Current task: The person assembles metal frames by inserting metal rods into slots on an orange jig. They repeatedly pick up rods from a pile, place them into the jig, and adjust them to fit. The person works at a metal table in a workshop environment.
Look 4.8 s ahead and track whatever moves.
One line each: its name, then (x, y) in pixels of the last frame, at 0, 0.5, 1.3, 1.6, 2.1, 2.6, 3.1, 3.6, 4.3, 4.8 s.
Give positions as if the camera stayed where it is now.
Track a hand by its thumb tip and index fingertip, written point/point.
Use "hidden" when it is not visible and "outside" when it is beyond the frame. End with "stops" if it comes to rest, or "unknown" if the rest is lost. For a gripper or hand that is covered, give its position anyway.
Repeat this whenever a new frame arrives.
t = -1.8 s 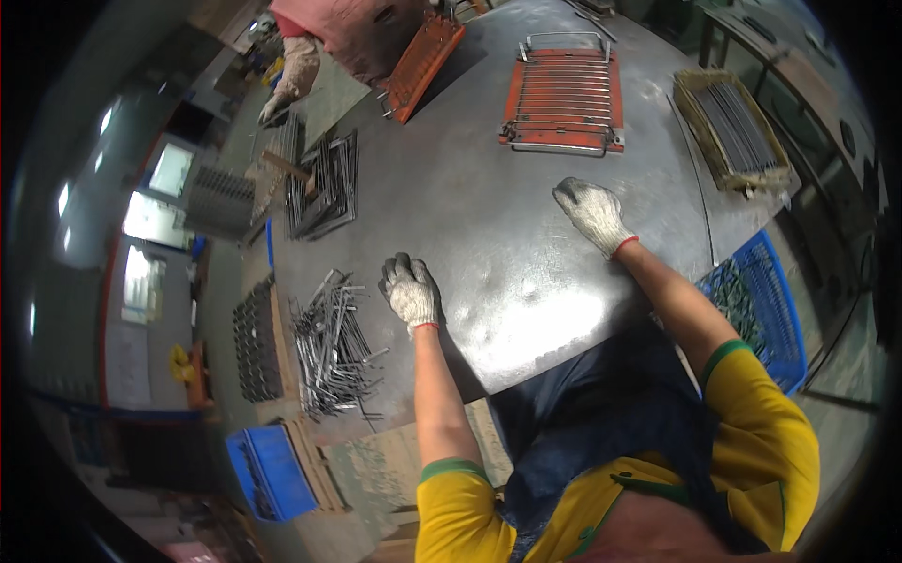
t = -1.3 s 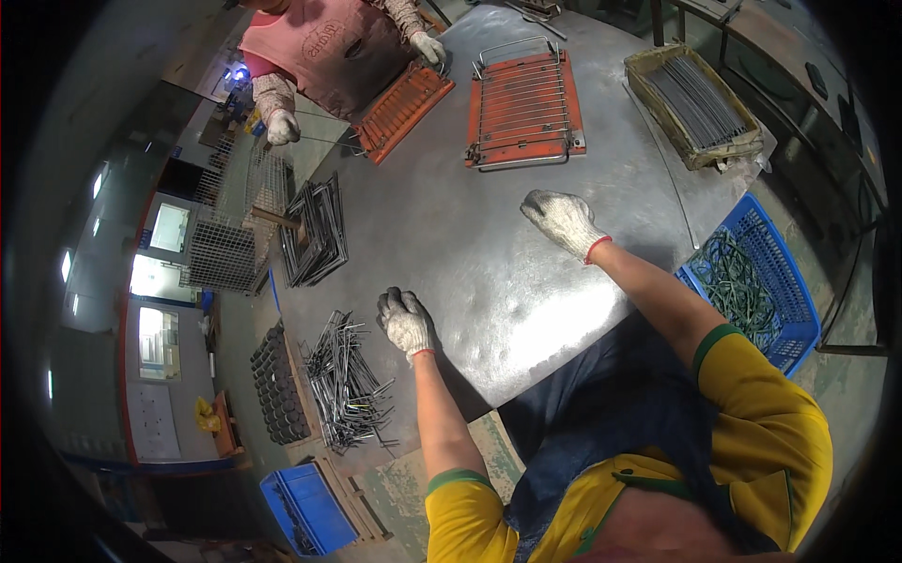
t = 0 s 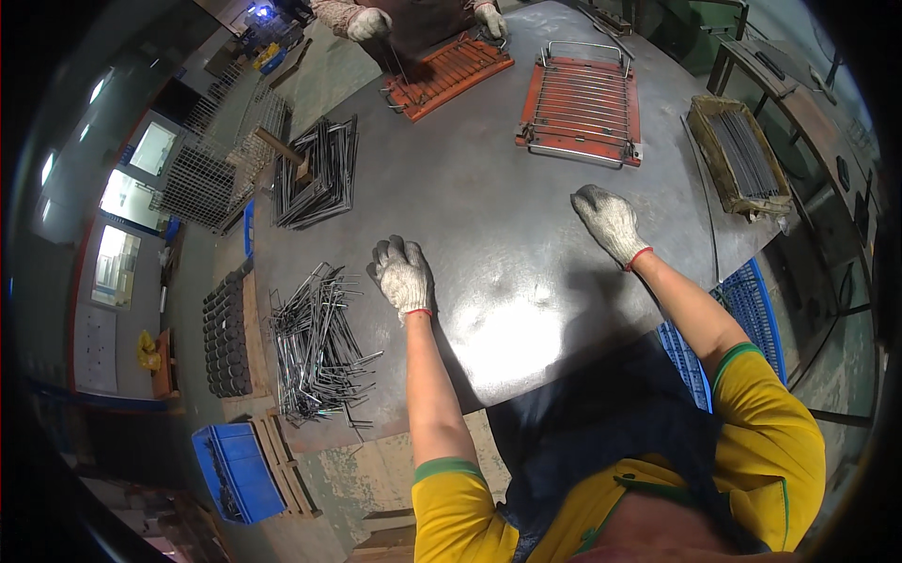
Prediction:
orange jig with wire rack: (448, 75) (448, 75) (430, 146) (425, 180) (491, 261) (487, 262) (483, 261) (504, 263) (512, 269) (512, 269)
bundle of straight metal rods: hidden hidden hidden hidden hidden (724, 151) (730, 120) (650, 183) (557, 313) (544, 302)
left hand: (409, 245)/(402, 243) (405, 239)/(397, 239) (421, 188)/(412, 208) (409, 250)/(401, 252) (423, 339)/(394, 317) (418, 338)/(393, 318) (420, 329)/(397, 308) (418, 322)/(389, 308) (582, 314)/(580, 292) (568, 310)/(564, 286)
right hand: (576, 202)/(581, 199) (574, 204)/(577, 202) (584, 213)/(577, 204) (585, 197)/(579, 185) (717, 159)/(722, 158) (721, 158)/(724, 156) (729, 134)/(731, 142) (648, 197)/(634, 192) (572, 331)/(572, 310) (566, 325)/(559, 310)

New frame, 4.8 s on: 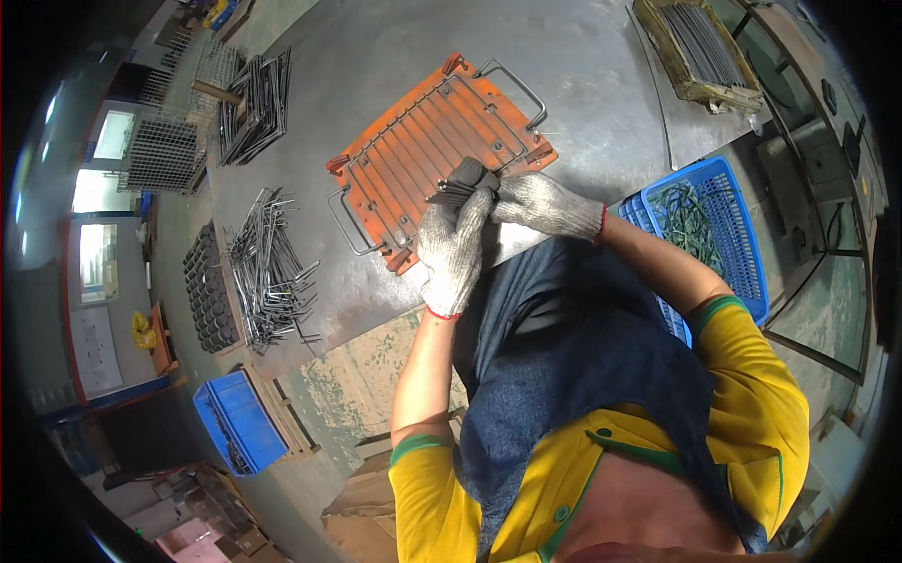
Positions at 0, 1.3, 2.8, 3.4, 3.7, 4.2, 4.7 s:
bundle of straight metal rods: (462, 189) (483, 208) (478, 159) (455, 168) (457, 167) (440, 166) (440, 160)
left hand: (482, 192)/(479, 169) (506, 204)/(507, 194) (479, 123)/(465, 103) (467, 151)/(465, 121) (471, 147)/(465, 117) (443, 166)/(431, 138) (398, 214)/(389, 178)
right hand: (491, 212)/(487, 199) (509, 230)/(495, 219) (516, 215)/(514, 203) (518, 106)/(522, 89) (518, 99)/(520, 88) (522, 99)/(528, 85) (525, 97)/(527, 86)

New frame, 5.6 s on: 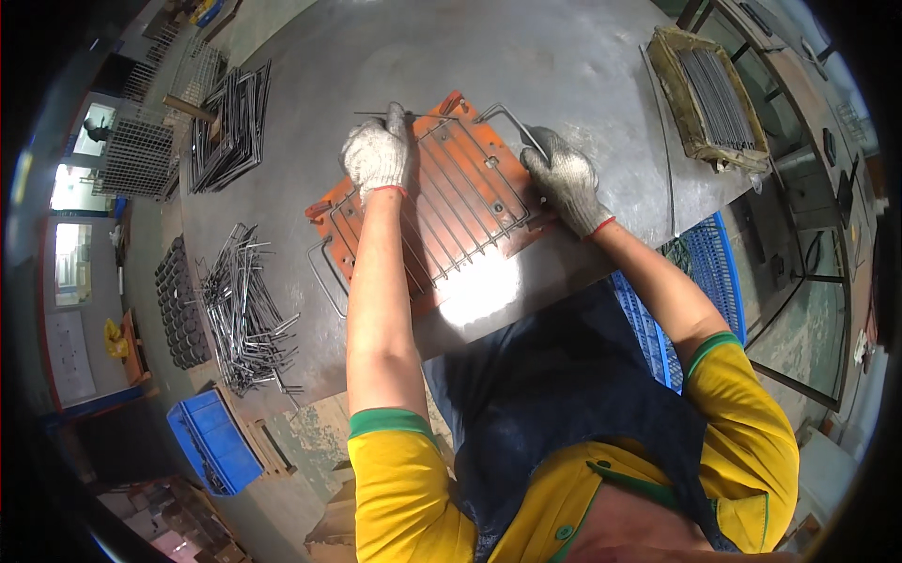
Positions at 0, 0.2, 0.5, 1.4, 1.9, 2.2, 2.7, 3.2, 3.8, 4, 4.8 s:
bent metal rod: hidden hidden hidden hidden (230, 293) (216, 278) (488, 221) (501, 215) hidden hidden hidden
left hand: (398, 110)/(379, 130) (408, 106)/(401, 103) (398, 107)/(389, 104) (297, 269)/(284, 264) (242, 293)/(240, 297) (209, 283)/(219, 279) (476, 193)/(484, 190) (499, 183)/(479, 163) (498, 173)/(477, 155) (440, 166)/(417, 143) (230, 281)/(229, 292)
right hand: (529, 152)/(530, 135) (526, 154)/(528, 136) (523, 153)/(526, 135) (709, 81)/(711, 72) (596, 141)/(583, 119) (535, 192)/(523, 176) (518, 227)/(508, 223) (520, 221)/(518, 213) (540, 194)/(539, 171) (555, 179)/(552, 161) (565, 166)/(557, 149)

